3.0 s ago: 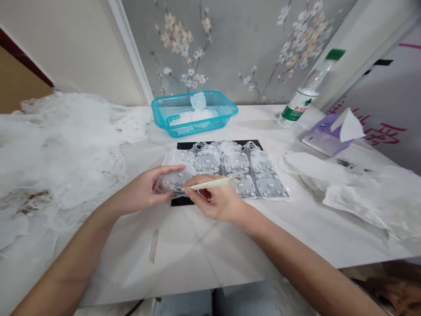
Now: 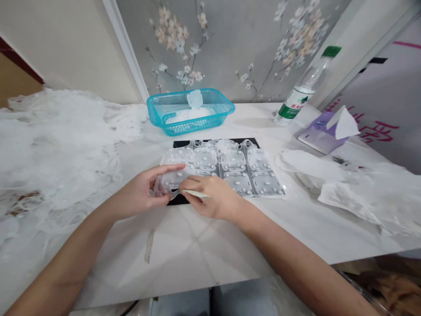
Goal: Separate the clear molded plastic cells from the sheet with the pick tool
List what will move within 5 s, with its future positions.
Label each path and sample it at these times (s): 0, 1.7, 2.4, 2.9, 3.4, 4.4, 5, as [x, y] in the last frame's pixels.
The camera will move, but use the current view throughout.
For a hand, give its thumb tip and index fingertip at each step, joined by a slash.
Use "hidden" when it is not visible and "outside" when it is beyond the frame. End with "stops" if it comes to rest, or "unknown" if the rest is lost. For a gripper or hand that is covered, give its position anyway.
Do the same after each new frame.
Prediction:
cream craft knife (pick tool): [195, 193] [235, 146] [234, 147] [234, 145] [239, 149] [220, 161] [219, 154]
right hand: [186, 194]/[183, 196] [211, 154]/[211, 157] [215, 151]/[216, 153] [208, 154]/[210, 157] [210, 150]/[214, 157] [196, 167]/[205, 174] [199, 162]/[209, 171]

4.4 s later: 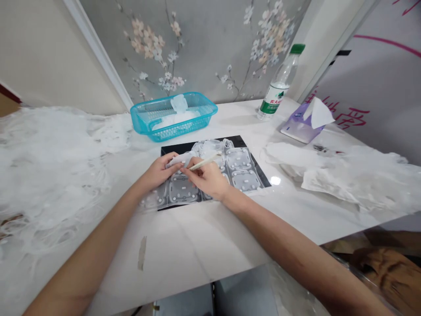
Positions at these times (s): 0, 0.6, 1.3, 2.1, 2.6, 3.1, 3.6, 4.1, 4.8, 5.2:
cream craft knife (pick tool): [205, 162] [203, 156] [205, 155] [187, 169] [202, 158] [184, 164] [200, 156] [233, 142] [235, 138] [232, 141]
left hand: [185, 164]/[181, 165] [185, 164]/[181, 165] [185, 164]/[180, 166] [184, 164]/[180, 164] [185, 163]/[180, 164] [184, 162]/[179, 164] [186, 162]/[181, 163] [186, 168]/[183, 159] [185, 177]/[181, 169] [184, 194]/[182, 176]
right hand: [182, 171]/[191, 177] [184, 167]/[195, 173] [183, 167]/[194, 173] [183, 173]/[181, 172] [185, 168]/[193, 174] [187, 172]/[184, 169] [192, 165]/[192, 167] [205, 147]/[211, 153] [206, 145]/[214, 152] [203, 148]/[211, 155]

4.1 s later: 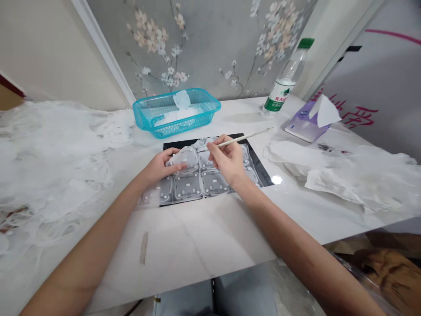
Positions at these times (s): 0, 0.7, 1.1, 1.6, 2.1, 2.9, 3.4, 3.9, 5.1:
cream craft knife (pick tool): [237, 139] [239, 135] [235, 138] [218, 151] [198, 165] [202, 171] [200, 173] [198, 176] [200, 172]
left hand: [188, 165]/[185, 156] [187, 174]/[183, 165] [186, 191]/[183, 173] [179, 191]/[182, 181] [172, 194]/[174, 195] [174, 196]/[174, 199] [175, 197]/[180, 197] stops
right hand: [208, 143]/[213, 150] [209, 141]/[217, 149] [206, 144]/[214, 152] [189, 161]/[199, 169] [180, 182]/[191, 186] [185, 189]/[197, 191] [183, 189]/[193, 192] [182, 190]/[192, 194] [184, 189]/[193, 190]

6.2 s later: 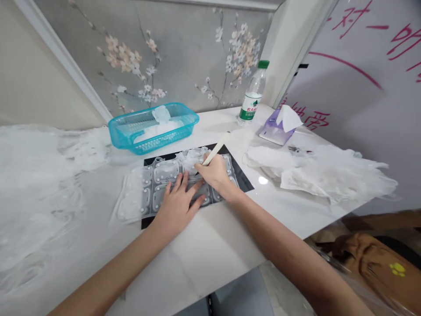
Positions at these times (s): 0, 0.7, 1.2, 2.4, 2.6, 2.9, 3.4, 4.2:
cream craft knife (pick tool): [215, 151] [204, 156] [208, 154] [213, 154] [212, 154] [210, 154] [224, 175] [212, 184]
left hand: [202, 198]/[202, 182] [202, 198]/[202, 183] [203, 198]/[205, 182] [203, 198]/[200, 181] [203, 198]/[193, 177] [200, 208]/[194, 177] [193, 202]/[193, 177] [195, 202]/[194, 176]
right hand: [198, 164]/[205, 166] [192, 171]/[196, 174] [202, 170]/[206, 171] [203, 171]/[209, 170] [202, 171]/[209, 170] [203, 169]/[209, 168] [201, 182]/[212, 185] [195, 197]/[204, 197]

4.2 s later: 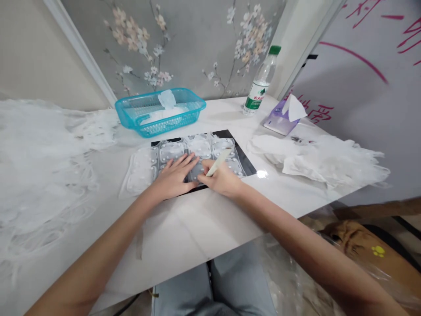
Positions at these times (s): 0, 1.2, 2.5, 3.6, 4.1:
cream craft knife (pick tool): [218, 163] [231, 160] [257, 151] [240, 140] [245, 136]
right hand: [202, 175]/[211, 175] [213, 176]/[220, 173] [236, 132]/[237, 142] [223, 146]/[230, 157] [229, 145]/[232, 155]

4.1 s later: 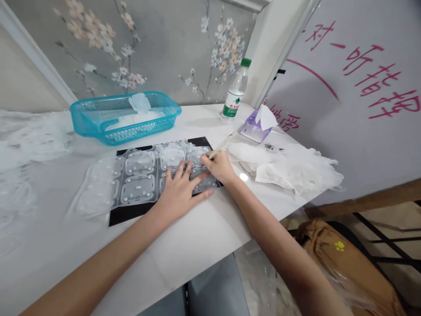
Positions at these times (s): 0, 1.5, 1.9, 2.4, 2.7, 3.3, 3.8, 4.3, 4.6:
cream craft knife (pick tool): [219, 147] [230, 160] [231, 161] [230, 162] [235, 162] [238, 160] [238, 160] [240, 170] [236, 184]
left hand: [211, 191]/[207, 173] [207, 200]/[206, 201] [206, 199]/[206, 200] [205, 195]/[210, 192] [207, 196]/[212, 190] [207, 195]/[211, 193] [208, 196]/[209, 195] [156, 172]/[159, 167] [91, 185]/[82, 187]
right hand: [203, 157]/[207, 167] [208, 164]/[224, 177] [214, 170]/[224, 178] [215, 171]/[225, 177] [220, 170]/[229, 176] [224, 168]/[233, 174] [221, 169]/[229, 175] [223, 172]/[232, 181] [226, 165]/[228, 164]

